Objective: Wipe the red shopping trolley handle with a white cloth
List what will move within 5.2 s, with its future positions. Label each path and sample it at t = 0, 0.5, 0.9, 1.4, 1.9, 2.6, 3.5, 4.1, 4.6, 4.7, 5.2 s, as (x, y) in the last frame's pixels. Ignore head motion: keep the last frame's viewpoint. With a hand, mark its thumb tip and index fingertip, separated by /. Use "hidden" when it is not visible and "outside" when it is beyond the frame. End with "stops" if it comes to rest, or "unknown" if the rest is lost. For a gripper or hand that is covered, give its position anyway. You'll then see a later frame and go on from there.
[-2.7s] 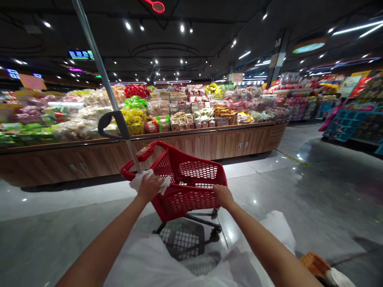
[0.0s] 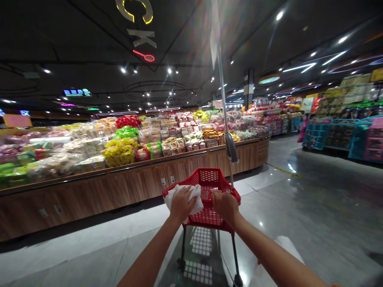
small red shopping trolley: (205, 201) (205, 202) (203, 202) (197, 203) (193, 207) (190, 207) (191, 204) (194, 198) (193, 199) (193, 199) (187, 197)
white cloth: (184, 199) (179, 198) (189, 199) (171, 200) (180, 200) (176, 201) (170, 202) (179, 198) (165, 204) (169, 207) (201, 212)
left hand: (195, 196)/(196, 188) (189, 190)/(190, 189) (203, 192)/(202, 192) (180, 193)/(180, 196) (198, 187)/(190, 192) (196, 190)/(190, 195) (184, 195)/(184, 189) (192, 194)/(194, 187) (167, 198)/(169, 196) (171, 199)/(173, 197) (205, 216)/(209, 205)
right hand: (213, 195)/(214, 195) (214, 194)/(216, 197) (210, 195)/(211, 198) (209, 193)/(210, 196) (200, 197)/(202, 199) (197, 197)/(200, 200) (204, 192)/(206, 195) (198, 188)/(194, 187) (201, 184)/(197, 183) (205, 183)/(200, 182) (206, 191)/(200, 194)

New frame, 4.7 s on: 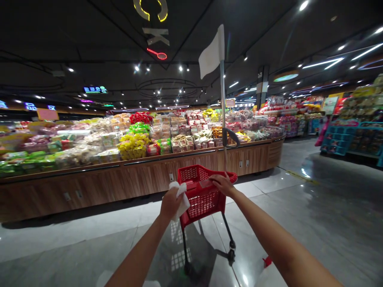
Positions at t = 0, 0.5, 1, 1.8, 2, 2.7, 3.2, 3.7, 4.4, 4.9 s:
small red shopping trolley: (202, 195) (196, 192) (202, 202) (199, 206) (198, 205) (196, 205) (198, 206) (196, 203) (210, 199) (211, 194)
white cloth: (179, 200) (210, 207) (190, 213) (195, 215) (210, 211) (204, 211) (168, 220) (204, 211) (188, 228) (180, 227)
left hand: (181, 192)/(182, 191) (214, 212)/(219, 201) (197, 208)/(200, 205) (208, 212)/(208, 204) (219, 206)/(219, 200) (212, 207)/(213, 199) (176, 216)/(179, 210) (214, 208)/(216, 199) (199, 220)/(202, 210) (184, 230)/(191, 222)
right hand: (214, 180)/(209, 179) (216, 188)/(210, 190) (214, 210)/(218, 207) (224, 203)/(225, 205) (222, 202)/(224, 203) (218, 200)/(220, 203) (221, 199)/(224, 203) (222, 200)/(224, 202) (207, 219)/(203, 210) (210, 227)/(206, 212)

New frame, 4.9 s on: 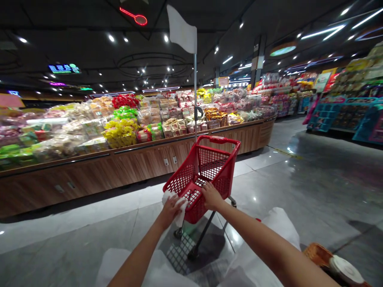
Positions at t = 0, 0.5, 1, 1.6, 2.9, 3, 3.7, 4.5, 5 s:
small red shopping trolley: (203, 175) (210, 177) (216, 178) (212, 179) (176, 185) (174, 185) (170, 191) stops
white cloth: (175, 206) (178, 196) (198, 203) (197, 204) (169, 195) (176, 198) (168, 204) (152, 201) (167, 201)
left hand: (179, 208)/(185, 201) (182, 201)/(186, 199) (207, 211)/(209, 203) (196, 209)/(202, 209) (178, 195)/(179, 190) (187, 197)/(188, 191) (184, 203)/(178, 199) (169, 201)/(166, 198) (176, 199)/(177, 199)
right hand: (204, 204)/(199, 192) (205, 210)/(207, 211) (213, 208)/(212, 209) (221, 213)/(221, 215) (203, 197)/(204, 199) (203, 197)/(203, 199) (204, 201)/(206, 204) stops

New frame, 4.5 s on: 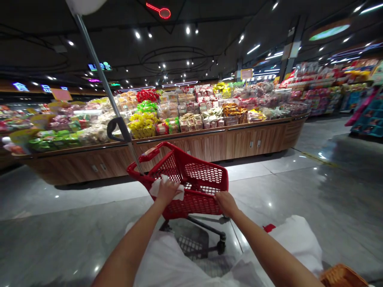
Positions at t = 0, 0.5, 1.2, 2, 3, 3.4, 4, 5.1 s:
small red shopping trolley: (186, 182) (186, 180) (186, 182) (196, 181) (213, 171) (217, 171) (223, 169) (215, 172)
white cloth: (167, 188) (180, 191) (202, 193) (182, 185) (192, 178) (189, 166) (204, 166) (204, 169)
left hand: (181, 190)/(179, 187) (188, 189)/(189, 190) (216, 194)/(217, 193) (194, 182)/(198, 179) (200, 179)/(202, 177) (195, 159)/(197, 158) (216, 163)/(218, 160) (216, 163)/(216, 164)
right hand: (215, 195)/(216, 200) (217, 195)/(218, 199) (220, 194)/(220, 197) (205, 189)/(200, 179) (204, 166)/(204, 171) (228, 166)/(229, 164) (219, 171)/(220, 163) (221, 168)/(219, 162)

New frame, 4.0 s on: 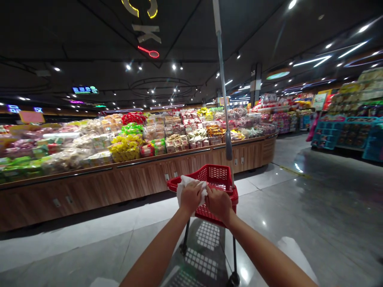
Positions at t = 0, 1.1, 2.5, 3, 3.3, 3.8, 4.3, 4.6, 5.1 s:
small red shopping trolley: (209, 193) (202, 197) (196, 197) (198, 191) (195, 197) (194, 201) (197, 206) (192, 207) (191, 208)
white cloth: (190, 191) (190, 195) (166, 199) (192, 208) (181, 208) (200, 207) (197, 216) (209, 212) (206, 213)
left hand: (203, 187)/(205, 183) (202, 187)/(203, 188) (173, 192)/(171, 199) (198, 204)/(200, 198) (185, 197)/(187, 201) (205, 197)/(206, 198) (208, 212)/(202, 205) (216, 207)/(216, 199) (215, 205)/(213, 199)
right hand: (206, 195)/(206, 186) (208, 192)/(205, 186) (206, 192)/(202, 184) (201, 193)/(194, 191) (213, 187)/(208, 196) (210, 204)/(209, 201) (227, 196)/(229, 200) (223, 196)/(226, 200) (221, 197)/(223, 201)

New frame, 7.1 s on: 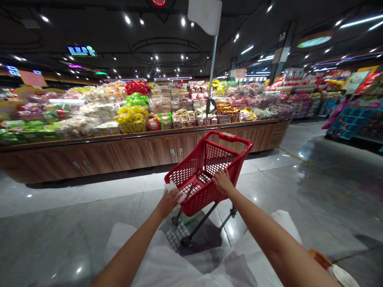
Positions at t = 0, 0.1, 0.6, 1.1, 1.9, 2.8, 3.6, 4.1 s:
small red shopping trolley: (206, 174) (207, 172) (213, 171) (212, 170) (196, 171) (187, 171) stops
white cloth: (173, 193) (180, 194) (188, 187) (195, 195) (186, 197) (184, 198) (194, 203) (184, 200)
left hand: (176, 201)/(182, 196) (186, 202)/(190, 197) (192, 193)/(196, 189) (201, 199)/(202, 195) (201, 200)/(198, 196) (201, 197)/(199, 194) (204, 195)/(206, 189) (195, 201)/(193, 195)
right hand: (212, 178)/(212, 180) (203, 186)/(203, 188) (215, 192)/(218, 199) (219, 192)/(219, 198) (203, 183)/(205, 183) (206, 198)/(203, 189) (207, 203)/(201, 187) (205, 203)/(199, 185)

